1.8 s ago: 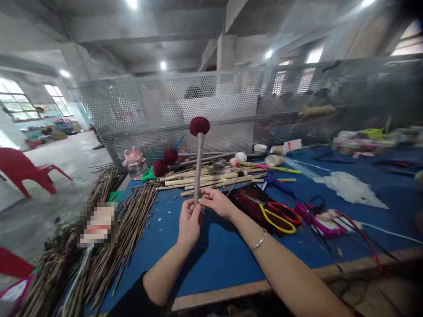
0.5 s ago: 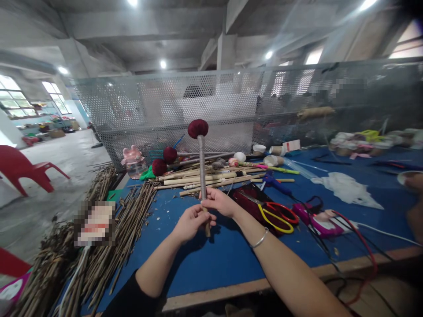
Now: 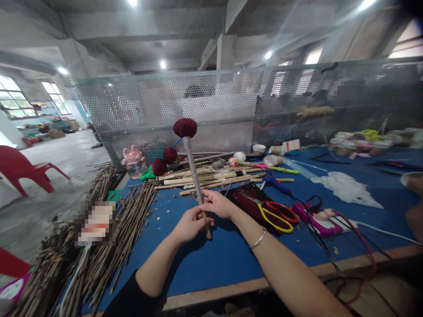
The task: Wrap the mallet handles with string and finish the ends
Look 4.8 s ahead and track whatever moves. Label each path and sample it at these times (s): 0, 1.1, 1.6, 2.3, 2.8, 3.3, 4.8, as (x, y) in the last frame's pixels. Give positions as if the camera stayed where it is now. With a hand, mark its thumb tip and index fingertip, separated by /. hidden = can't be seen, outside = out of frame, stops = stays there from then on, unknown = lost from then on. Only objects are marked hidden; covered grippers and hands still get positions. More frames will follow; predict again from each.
mallet with dark red head and gray-wrapped handle: (195, 176) (190, 176) (198, 181) (191, 190) (190, 197) (193, 198) (205, 195)
left hand: (215, 220)/(212, 215) (209, 218)/(205, 215) (212, 219)/(212, 218) (201, 195)/(194, 194) (198, 199)/(195, 195) (198, 199)/(196, 191) (216, 216)/(218, 219)
right hand: (198, 208)/(199, 203) (194, 207)/(195, 202) (200, 207)/(202, 205) (189, 214)/(193, 210) (189, 222)/(196, 217) (190, 217)/(197, 217) (200, 204)/(206, 208)

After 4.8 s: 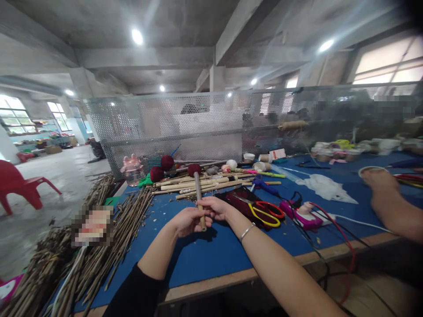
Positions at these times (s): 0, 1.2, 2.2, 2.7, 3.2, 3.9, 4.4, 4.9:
left hand: (209, 211)/(211, 215) (207, 212)/(206, 218) (254, 248)/(257, 231) (239, 231)/(248, 219) (196, 193)/(195, 189) (205, 210)/(201, 218) (204, 208)/(199, 218) (203, 208)/(196, 217)
right hand: (195, 203)/(200, 207) (195, 204)/(200, 206) (190, 208)/(188, 208) unknown

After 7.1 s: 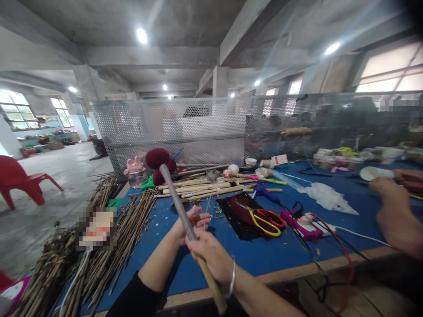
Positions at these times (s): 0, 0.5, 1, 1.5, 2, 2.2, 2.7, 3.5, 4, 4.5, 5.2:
mallet with dark red head and gray-wrapped handle: (182, 214) (224, 216) (258, 218) (236, 190) (208, 204) (208, 206) (244, 196) (215, 202) (227, 200) (243, 199) (211, 206)
ball of gray string: hidden hidden (217, 207) (202, 201) (191, 219) (189, 225) (168, 224) (196, 217) (152, 206) (140, 217) (200, 214)
left hand: (198, 207)/(202, 210) (200, 185)/(201, 185) (210, 207)/(214, 195) (215, 205)/(207, 197) (198, 222)/(197, 218) (199, 222)/(199, 220) (165, 213)/(168, 213) (193, 225)/(192, 216) (147, 209)/(151, 208) (144, 210)/(147, 210) (197, 223)/(196, 218)

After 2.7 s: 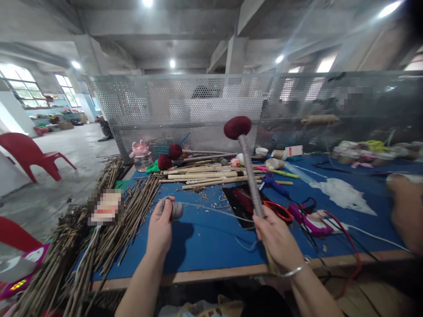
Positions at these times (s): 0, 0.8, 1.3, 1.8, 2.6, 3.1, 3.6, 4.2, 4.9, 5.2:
mallet with dark red head and gray-wrapped handle: (254, 188) (222, 192) (235, 190) (252, 191) (217, 196) (244, 184) (249, 158) (225, 167) (200, 162) (195, 163)
ball of gray string: (172, 210) (202, 206) (157, 192) (145, 202) (206, 204) (182, 197) (187, 150) hidden hidden hidden
left hand: (169, 199)/(173, 199) (198, 214)/(197, 204) (152, 194)/(156, 193) (148, 195)/(151, 195) (201, 212)/(201, 207) (173, 195)/(170, 194) (183, 157)/(180, 153) (203, 165)/(205, 168) (194, 183)/(202, 191) (194, 187)/(199, 188)
right hand: (254, 214)/(254, 219) (218, 212)/(213, 207) (231, 214)/(232, 219) (247, 212)/(247, 216) (210, 213)/(208, 212) (231, 206)/(233, 208) (233, 178)/(234, 183) (219, 188)/(219, 190) (201, 182)/(203, 189) (201, 190)/(202, 195)

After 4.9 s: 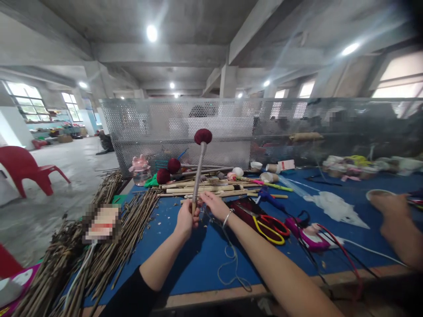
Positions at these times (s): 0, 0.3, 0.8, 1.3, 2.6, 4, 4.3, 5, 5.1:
mallet with dark red head and gray-wrapped handle: (198, 176) (193, 177) (194, 175) (203, 179) (206, 181) (203, 186) (203, 186) (211, 184) (212, 182)
left hand: (192, 197)/(199, 205) (192, 201)/(196, 202) (189, 202)/(191, 205) (192, 205)/(195, 207) (210, 221)/(209, 224) (210, 227)/(200, 224) (209, 227)/(202, 223) (212, 229)/(202, 224) (212, 227)/(205, 226)
right hand: (199, 196)/(201, 203) (198, 205)/(200, 209) (219, 192)/(221, 190) (194, 211)/(198, 210) (201, 212)/(201, 212) (197, 214)/(199, 210) (199, 214)/(202, 211) (199, 215)/(204, 210) (202, 213)/(204, 208)

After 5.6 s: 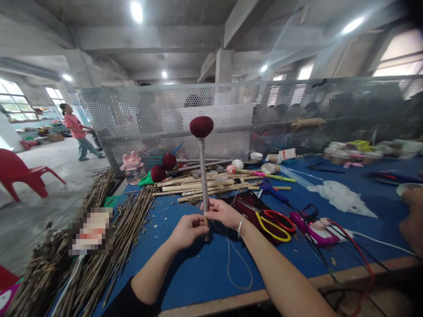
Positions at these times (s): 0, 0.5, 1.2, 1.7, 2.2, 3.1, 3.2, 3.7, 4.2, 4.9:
mallet with dark red head and gray-wrapped handle: (204, 180) (201, 187) (201, 185) (200, 186) (204, 185) (199, 187) (200, 186) (199, 188) (197, 189) (205, 188)
left hand: (213, 231)/(208, 230) (213, 234)/(209, 230) (210, 230)/(205, 226) (208, 229)/(204, 227) (212, 231)/(209, 232) (210, 231)/(203, 228) (208, 230)/(199, 227) (207, 232)/(196, 227) (208, 234)/(198, 228) (205, 232)/(201, 230)
right hand: (202, 216)/(202, 210) (197, 220)/(201, 215) (201, 218)/(200, 212) (199, 219)/(198, 212) (201, 219)/(201, 212) (198, 221)/(200, 215) (196, 220)/(198, 213) (194, 220)/(197, 213) (194, 223)/(194, 214) (198, 221)/(198, 214)

